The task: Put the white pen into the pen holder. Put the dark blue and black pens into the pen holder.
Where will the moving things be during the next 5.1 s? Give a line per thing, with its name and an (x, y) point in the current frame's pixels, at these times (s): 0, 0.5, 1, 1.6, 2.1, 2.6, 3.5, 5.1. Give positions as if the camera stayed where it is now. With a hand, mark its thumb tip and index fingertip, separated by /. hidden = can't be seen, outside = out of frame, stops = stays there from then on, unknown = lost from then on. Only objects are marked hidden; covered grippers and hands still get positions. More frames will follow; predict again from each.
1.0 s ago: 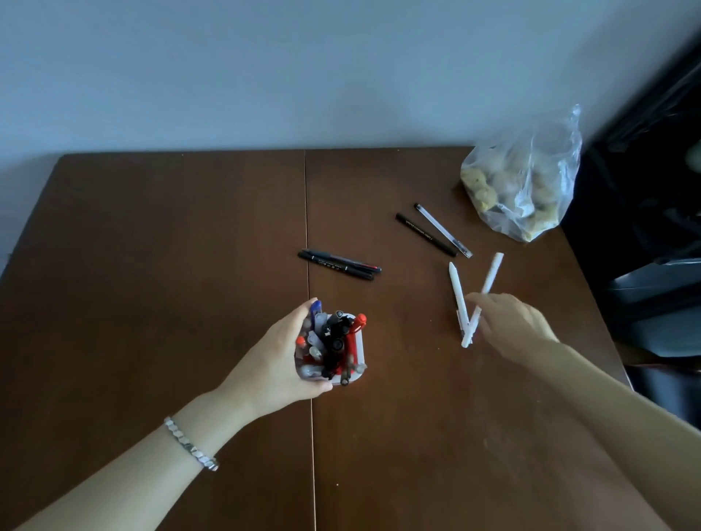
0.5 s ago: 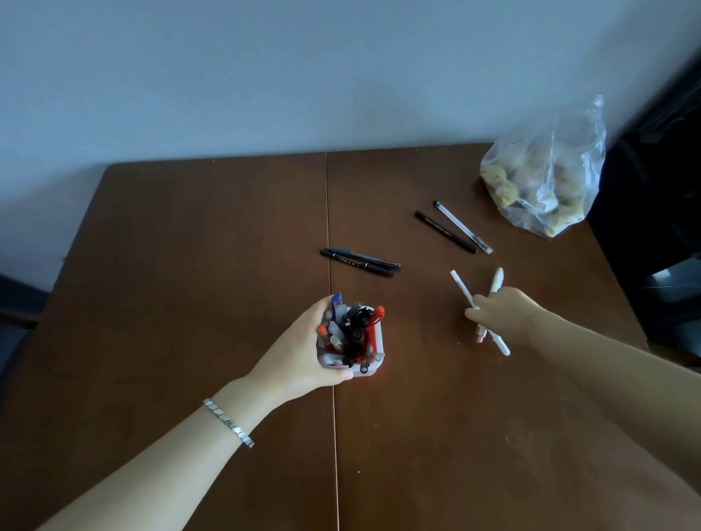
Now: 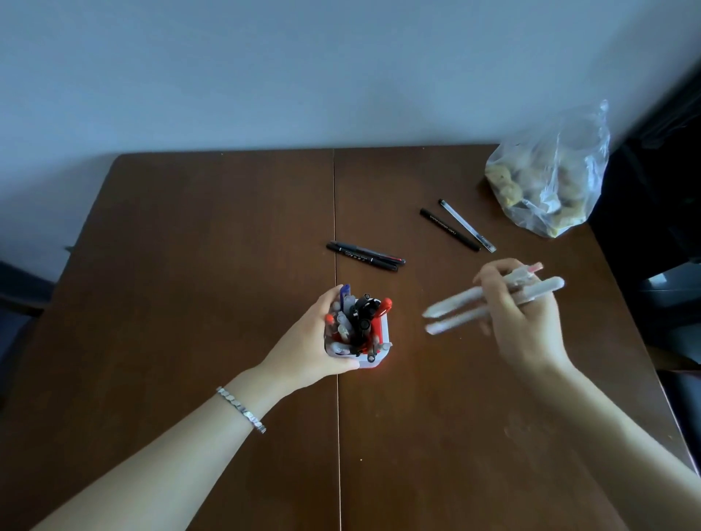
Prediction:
pair of white pens: (490, 299) (393, 315) (389, 328) (385, 343) (385, 345) (383, 342) (386, 334) (392, 274)
dark blue and black pens: (366, 256) (366, 256) (366, 256) (366, 256) (352, 267) (271, 308) (335, 310) hidden
black pen and clear pen pair: (459, 228) (459, 228) (459, 228) (459, 228) (459, 228) (459, 228) (459, 228) (445, 250)
pen holder full of pens: (357, 333) (358, 334) (352, 335) (357, 332) (358, 333) (359, 333) (363, 334) (372, 276)
left hand: (367, 360)/(361, 293) (362, 363)/(355, 295) (365, 360)/(359, 296) (331, 258)/(342, 245) (334, 272)/(336, 265) (289, 306)/(287, 302) (334, 307)/(338, 258) (372, 300)/(365, 235)
right hand: (482, 270)/(475, 286) (370, 311)/(370, 304) (339, 335)/(365, 269) (361, 367)/(365, 295) (362, 368)/(365, 298) (360, 369)/(362, 301) (361, 367)/(366, 300) (452, 264)/(458, 260)

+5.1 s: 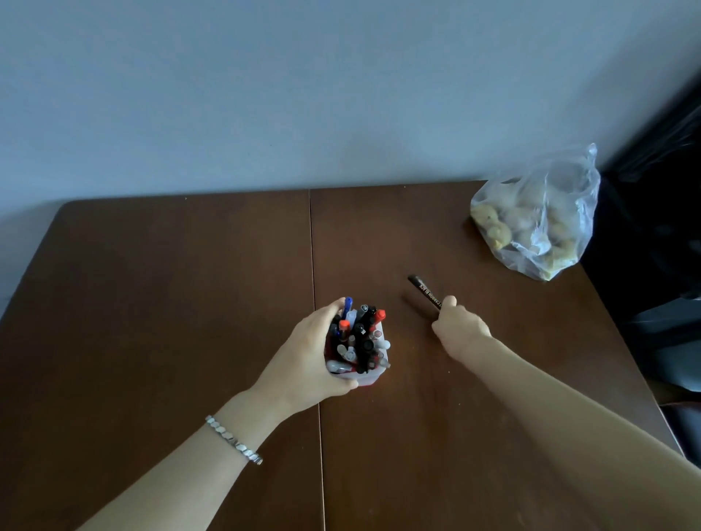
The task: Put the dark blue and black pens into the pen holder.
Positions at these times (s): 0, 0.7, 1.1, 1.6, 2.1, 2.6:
pair of white pens: (380, 345) (319, 443) hidden hidden hidden hidden
black pen and clear pen pair: (436, 302) (368, 480) (310, 461) hidden hidden hidden
pen holder full of pens: (357, 347) (291, 447) (287, 453) (284, 450) (282, 455) (268, 427)
left hand: (359, 377)/(347, 298) (295, 494)/(274, 386) (294, 498)/(282, 406) (298, 492)/(280, 402) (297, 494)/(285, 413) (277, 471)/(265, 380)
right hand: (444, 317)/(450, 311) (394, 467)/(395, 496) (330, 426)/(328, 452) (271, 394)/(293, 344) outside/(301, 403) (376, 435)/(366, 429)

